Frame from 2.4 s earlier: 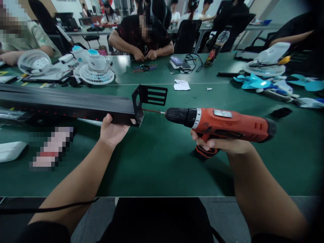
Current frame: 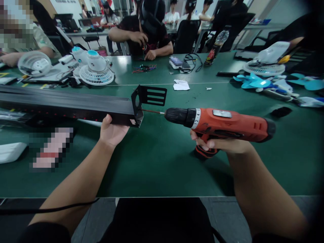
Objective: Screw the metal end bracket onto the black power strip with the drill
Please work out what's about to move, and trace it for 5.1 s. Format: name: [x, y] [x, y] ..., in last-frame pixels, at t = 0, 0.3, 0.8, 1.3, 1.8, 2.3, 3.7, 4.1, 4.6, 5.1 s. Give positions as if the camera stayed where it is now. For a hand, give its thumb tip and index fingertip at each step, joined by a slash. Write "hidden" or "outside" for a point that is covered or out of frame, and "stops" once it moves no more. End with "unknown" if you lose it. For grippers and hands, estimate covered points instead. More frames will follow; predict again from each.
right hand: [206, 146]/[193, 138] [205, 147]/[187, 129] [209, 149]/[189, 132] [213, 151]/[193, 136] [209, 153]/[192, 138] [206, 151]/[193, 139] [208, 151]/[193, 139] stops

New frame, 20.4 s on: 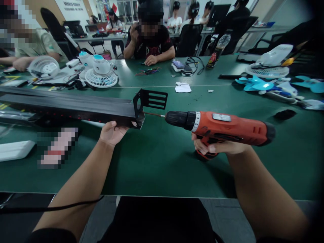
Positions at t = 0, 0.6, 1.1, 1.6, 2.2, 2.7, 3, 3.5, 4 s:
right hand: [209, 151]/[193, 140] [214, 157]/[193, 141] [214, 157]/[193, 141] [213, 155]/[193, 140] [209, 153]/[192, 140] [209, 155]/[192, 141] [208, 153]/[193, 140] [210, 154]/[192, 140] [209, 152]/[193, 140]

